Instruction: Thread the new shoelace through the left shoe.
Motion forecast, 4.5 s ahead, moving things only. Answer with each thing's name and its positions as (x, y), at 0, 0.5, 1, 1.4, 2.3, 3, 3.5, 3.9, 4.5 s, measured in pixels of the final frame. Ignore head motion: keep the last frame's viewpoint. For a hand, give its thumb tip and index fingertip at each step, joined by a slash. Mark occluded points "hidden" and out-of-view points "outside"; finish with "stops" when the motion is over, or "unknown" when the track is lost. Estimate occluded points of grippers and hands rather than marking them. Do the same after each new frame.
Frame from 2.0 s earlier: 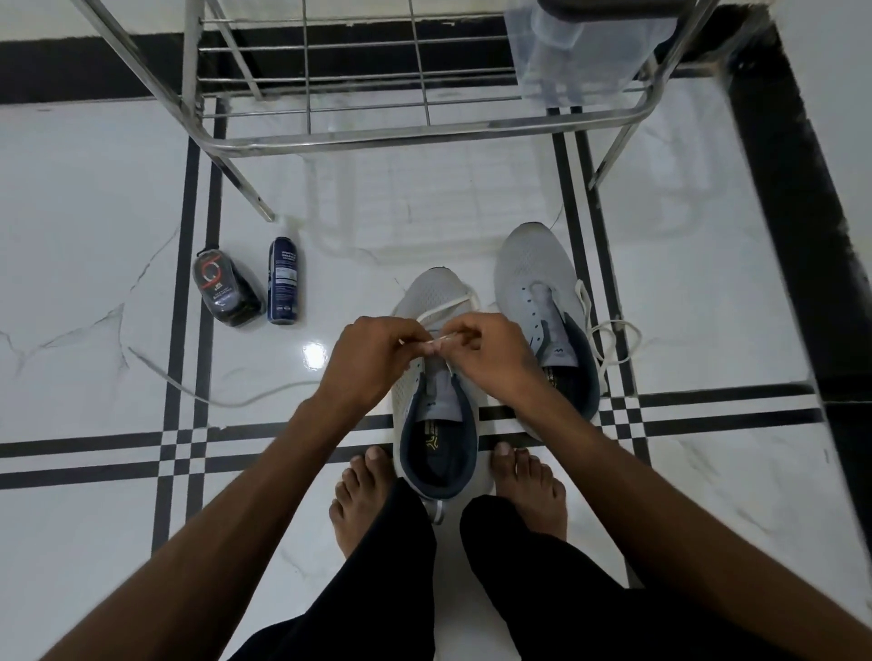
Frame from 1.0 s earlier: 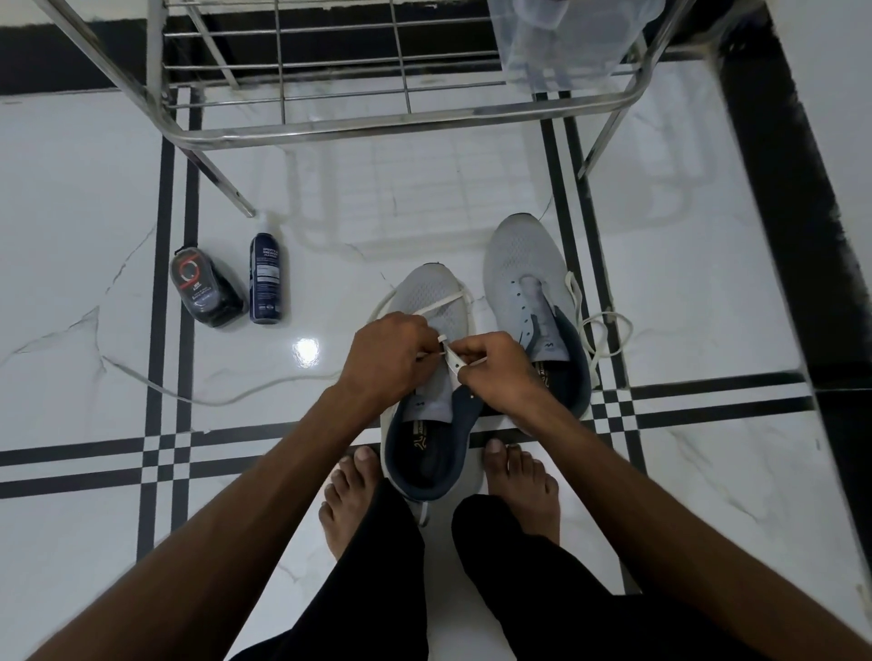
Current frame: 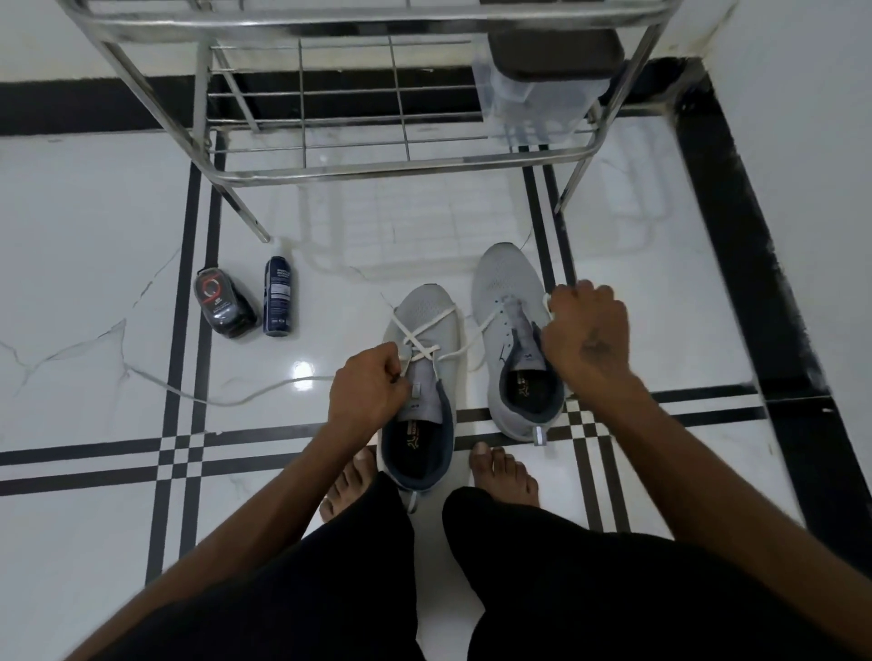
left hand: (400, 380)/(393, 381) (400, 343)/(394, 349) (396, 312)/(388, 323) (419, 279)/(420, 262) (413, 363)/(403, 345) (403, 359)/(389, 354) (411, 355)/(405, 344) (409, 344)/(431, 366) (401, 339)/(401, 351)
right hand: (555, 310)/(559, 306) (447, 352)/(445, 355) (449, 354)/(441, 359) (441, 355)/(433, 359) (452, 351)/(456, 346) (454, 351)/(457, 342) (462, 337)/(478, 348) (421, 284)/(415, 287) (410, 358)/(396, 336)

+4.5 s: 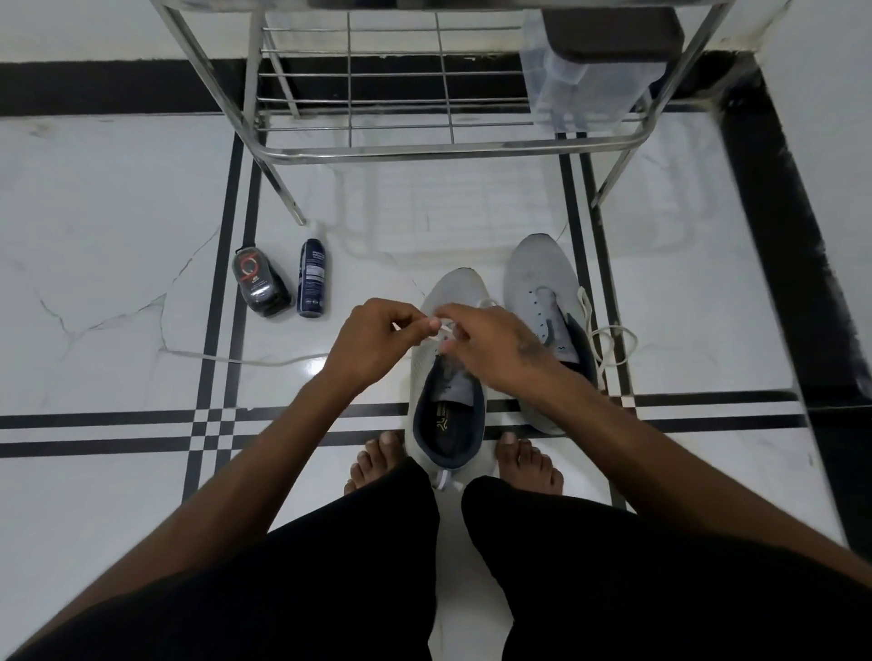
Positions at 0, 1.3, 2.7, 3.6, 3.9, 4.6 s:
grey sneaker with navy lining: (448, 375) (449, 372) (454, 383) (448, 352) stops
white flat shoelace: (444, 330) (441, 341) (457, 350) (445, 323) (442, 330) (440, 331)
left hand: (437, 321)/(436, 334) (420, 371)/(431, 348) (444, 375)/(444, 358) (403, 333)/(405, 340) (287, 359)/(294, 353) (319, 380)/(311, 375)
right hand: (445, 341)/(431, 319) (438, 345)/(447, 337) (458, 349)/(470, 354) (463, 351)/(467, 340) (477, 357)/(480, 352) (470, 361)/(475, 356)

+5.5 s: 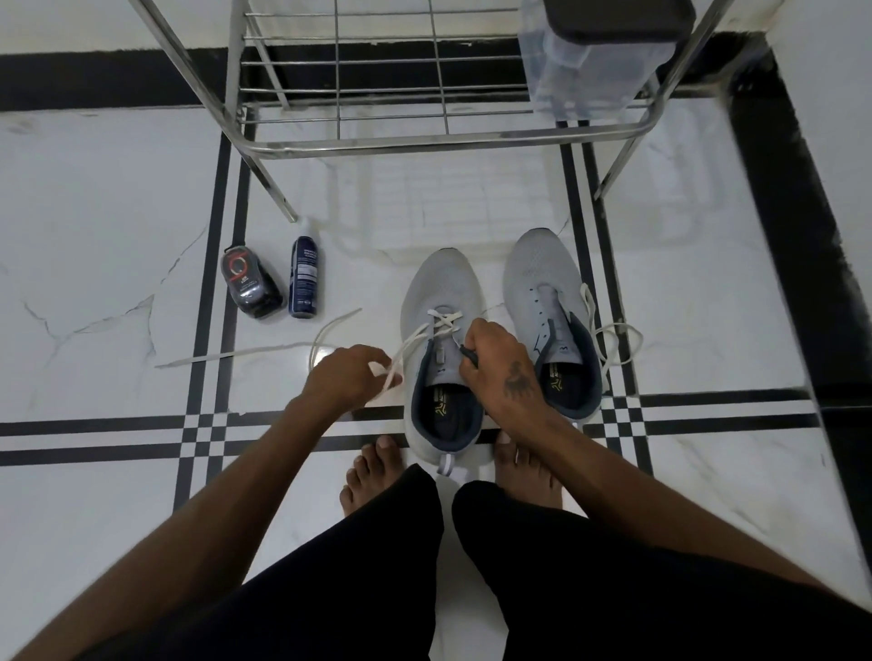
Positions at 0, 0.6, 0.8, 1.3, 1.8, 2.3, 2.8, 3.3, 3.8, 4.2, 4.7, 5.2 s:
white flat shoelace: (436, 326) (397, 313) (424, 321) (440, 321) (454, 324) (456, 323) (457, 323) (455, 323) (439, 328) (433, 328) stops
left hand: (397, 374)/(391, 372) (373, 252)/(384, 247) (340, 279)/(353, 274) (438, 317)/(438, 318) (448, 336)/(455, 330) (454, 340)/(458, 337) (450, 329)/(442, 340) (447, 333)/(444, 343) (443, 351)/(435, 317) (420, 358)/(399, 339) (406, 354)/(394, 356) (405, 354)/(392, 355)
right hand: (467, 355)/(473, 351) (397, 313)/(393, 314) (458, 316)/(452, 328) (449, 280)/(459, 298) (477, 354)/(471, 351) (479, 352)/(465, 338) (482, 354)/(460, 335) (479, 353)/(455, 339) (461, 337)/(455, 340) (584, 291)/(595, 290) (530, 315)/(534, 325) (499, 318)/(503, 333)

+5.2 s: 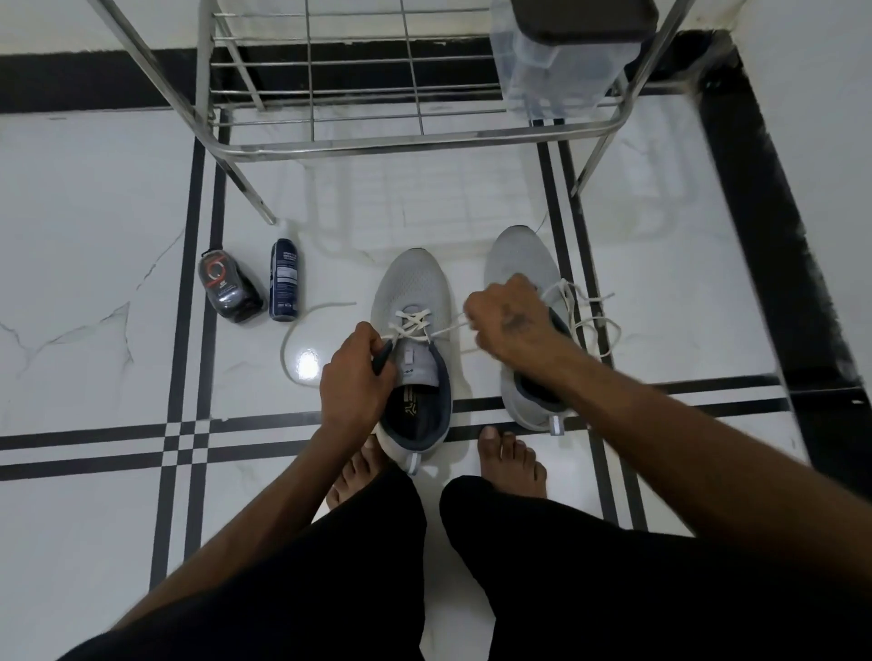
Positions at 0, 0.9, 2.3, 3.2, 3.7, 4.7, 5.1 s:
grey sneaker with navy lining: (413, 354) (425, 360) (428, 354) (427, 358) (431, 361) stops
white flat shoelace: (414, 326) (430, 330) (417, 328) (421, 334) (420, 340) (418, 335) (366, 355)
left hand: (388, 355)/(375, 355) (400, 345)/(415, 368) (398, 358)/(405, 344) (348, 344)/(356, 345) (330, 377)/(322, 348) (366, 351)/(355, 361) (357, 286)/(359, 264)
right hand: (480, 315)/(485, 330) (480, 279)/(474, 289) (418, 346)/(412, 342) (459, 363)/(456, 353) (457, 367)/(457, 355) (455, 361)/(461, 353) (358, 373)/(352, 379)

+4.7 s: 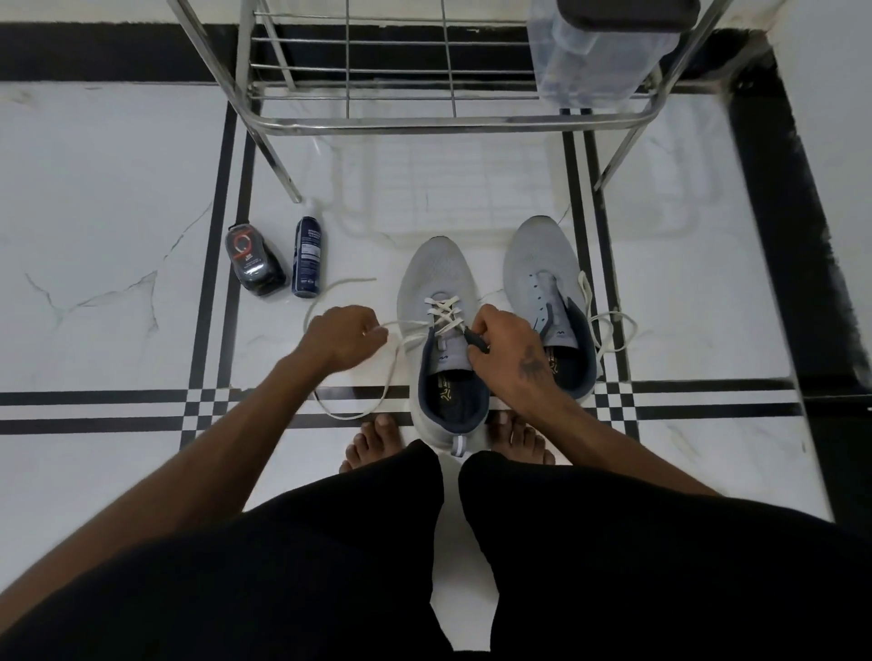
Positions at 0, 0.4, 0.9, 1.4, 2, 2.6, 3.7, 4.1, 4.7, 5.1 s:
white flat shoelace: (436, 318) (388, 329) (440, 318) (451, 314) (463, 313) (462, 313) (456, 319) (462, 319) (449, 310) (460, 309)
left hand: (385, 329)/(373, 339) (383, 262)/(385, 241) (400, 325)/(400, 273) (448, 320)/(452, 320) (471, 325)/(460, 324) (462, 329)/(452, 328) (459, 346)/(454, 331) (474, 354)/(454, 308) (408, 364)/(399, 296) (439, 355)/(415, 306)
right hand: (472, 343)/(478, 336) (381, 345)/(374, 351) (460, 320)/(466, 325) (466, 342)/(469, 340) (487, 349)/(475, 335) (484, 345)/(471, 328) (529, 325)/(519, 321) (492, 313)/(495, 289) (566, 282)/(555, 270) (481, 333)/(482, 334)

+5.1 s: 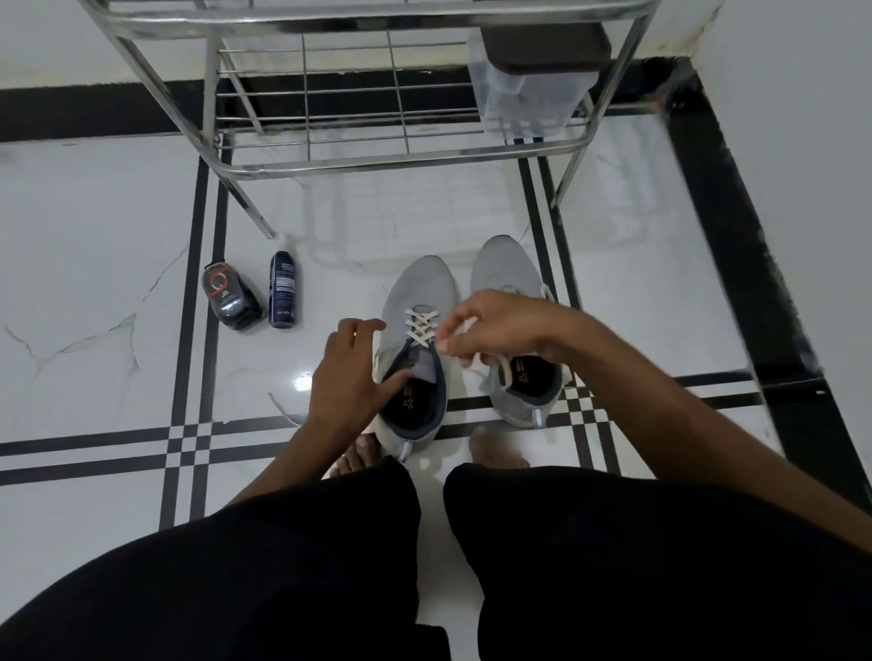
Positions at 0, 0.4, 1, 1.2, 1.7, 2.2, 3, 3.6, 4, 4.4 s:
grey sneaker with navy lining: (414, 352) (413, 351) (413, 351) (413, 351) (415, 347) (417, 342) (398, 338) (391, 344) stops
white flat shoelace: (422, 328) (424, 329) (419, 332) (411, 329) (414, 325) (416, 316) (391, 325) (381, 331) (387, 329) (359, 323)
left hand: (411, 373)/(385, 328) (401, 354)/(418, 371) (407, 347)/(403, 353) (399, 347)/(390, 339) (388, 361)/(392, 347) (389, 355)/(397, 348) (246, 360)/(255, 359) (331, 374)/(328, 380) (358, 374)/(347, 350) (318, 299)/(324, 285)
right hand: (444, 349)/(445, 350) (462, 289)/(449, 279) (401, 364)/(394, 338) (415, 337)/(410, 338) (406, 346)/(418, 336) (408, 345)/(409, 340) (439, 353)/(443, 344) (436, 359)/(436, 349) (431, 366)/(431, 350) (375, 354)/(365, 332)

